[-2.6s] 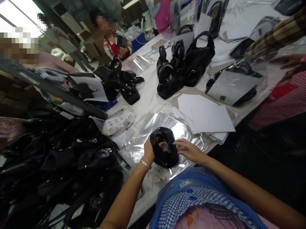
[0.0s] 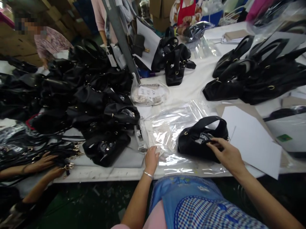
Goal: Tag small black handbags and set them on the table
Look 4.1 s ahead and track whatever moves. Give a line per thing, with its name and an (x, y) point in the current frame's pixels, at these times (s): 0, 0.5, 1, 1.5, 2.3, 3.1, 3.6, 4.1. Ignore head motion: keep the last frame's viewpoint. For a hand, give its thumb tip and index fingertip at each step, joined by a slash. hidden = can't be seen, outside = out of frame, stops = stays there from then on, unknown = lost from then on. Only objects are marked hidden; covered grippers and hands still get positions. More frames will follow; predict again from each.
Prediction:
small black handbag: (203, 141) (202, 145) (202, 151) (201, 151) (225, 169) (205, 148) (203, 133) (185, 134)
stack of clear plastic bags: (178, 135) (178, 135) (178, 135) (178, 135) (182, 135) (182, 135) (182, 135) (184, 139)
left hand: (158, 153)/(158, 147) (158, 153)/(156, 146) (157, 154)/(154, 146) (160, 142)/(157, 138) (172, 102)/(171, 105) (164, 140)/(171, 132) (155, 138)/(161, 139) (158, 149)/(160, 148)
right hand: (207, 144)/(210, 140) (210, 154)/(209, 150) (207, 163)/(206, 157) (207, 164)/(204, 156) (261, 171)/(255, 168) (220, 143)/(218, 140) (221, 132)/(218, 129) (191, 142)/(188, 138)

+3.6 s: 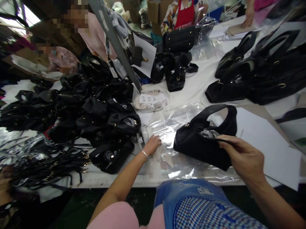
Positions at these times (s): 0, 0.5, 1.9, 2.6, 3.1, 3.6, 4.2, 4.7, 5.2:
small black handbag: (205, 140) (186, 140) stops
beige paper hang tag: hidden (155, 148) (168, 144) (178, 154) (170, 151) (170, 151) (168, 151) (167, 161) (172, 154)
left hand: (158, 145)/(164, 146) (161, 156)/(163, 155) (170, 145)/(170, 138) (171, 142)/(171, 140) (164, 144)/(166, 143) (168, 147)/(169, 147) (168, 148)/(168, 148) (167, 151)/(168, 150) (169, 152)/(170, 151)
right hand: (220, 142)/(218, 138) (192, 150)/(189, 146) (179, 147)/(180, 146) (171, 142)/(173, 143) (177, 155)/(168, 142) (176, 154)/(171, 151) (170, 157)/(168, 147) (171, 155)/(170, 151) (175, 152)/(174, 153)

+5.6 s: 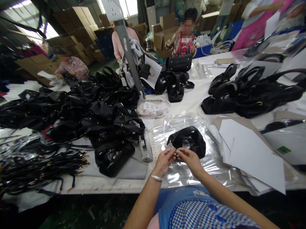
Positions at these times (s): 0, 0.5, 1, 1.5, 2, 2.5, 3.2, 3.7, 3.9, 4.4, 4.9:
beige paper hang tag: (172, 149) (171, 148) (171, 149) (171, 148) (171, 148) (173, 151) (183, 154) (187, 144) (188, 147) (185, 146) hidden
left hand: (174, 150)/(175, 150) (175, 151)/(172, 148) (175, 151)/(173, 148) (175, 150)/(172, 148) (176, 151)/(174, 149) (173, 153)/(170, 145) (180, 151)/(181, 150) (191, 158)/(190, 148) (189, 158)/(191, 154) (179, 158)/(184, 155) (193, 155)/(192, 152)
right hand: (177, 152)/(176, 151) (177, 151)/(176, 152) (176, 152)/(176, 152) (177, 151)/(176, 151) (177, 152)/(176, 151) (177, 152)/(176, 152) (186, 157)/(184, 148) (197, 144)/(190, 141) (197, 146)/(188, 143) (191, 147)/(188, 147) (196, 148)/(192, 147)

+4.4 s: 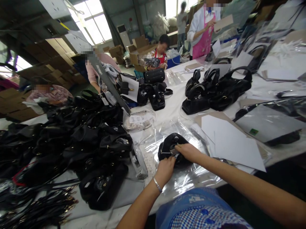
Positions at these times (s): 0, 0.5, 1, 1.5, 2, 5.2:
small black handbag: (174, 151) (177, 150) (179, 149) (182, 150) (182, 152) (188, 150)
left hand: (171, 165)/(175, 161) (183, 159)/(182, 155) (181, 163)/(187, 161) (187, 161)/(188, 159) (193, 161)/(187, 162) (177, 155)/(182, 149)
right hand: (180, 151)/(177, 151) (184, 150)/(181, 150) (194, 152)/(184, 149) (192, 149)/(189, 151) (189, 149)/(185, 152) (189, 150)/(189, 151)

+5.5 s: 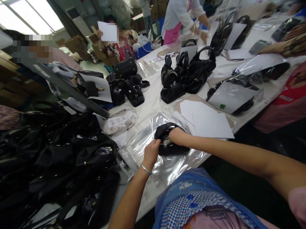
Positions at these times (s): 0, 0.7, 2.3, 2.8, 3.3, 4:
small black handbag: (171, 139) (173, 139) (173, 133) (168, 134) (168, 138) (168, 134)
beige paper hang tag: hidden (171, 144) hidden (167, 138) stops
left hand: (161, 145)/(162, 143) (159, 143)/(160, 141) (173, 140)/(172, 143) (155, 124)/(159, 128) (166, 130)/(166, 122) (163, 135)/(162, 125)

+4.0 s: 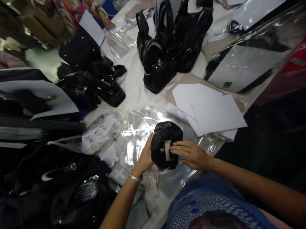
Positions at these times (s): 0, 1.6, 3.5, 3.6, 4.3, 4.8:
small black handbag: (166, 146) (166, 146) (167, 146) (167, 149) (173, 165) (164, 135)
beige paper hang tag: (168, 149) (167, 154) (166, 153) (167, 156) hidden hidden
left hand: (161, 148)/(155, 133) (164, 146)/(160, 142) (156, 139)/(158, 134) (148, 143)/(156, 138) (124, 132)/(126, 128) (123, 110)/(118, 107)
right hand: (181, 161)/(171, 150) (171, 157)/(169, 151) (176, 140)/(176, 130) (178, 146)/(175, 137) (168, 173)/(165, 169) (168, 111)/(166, 110)

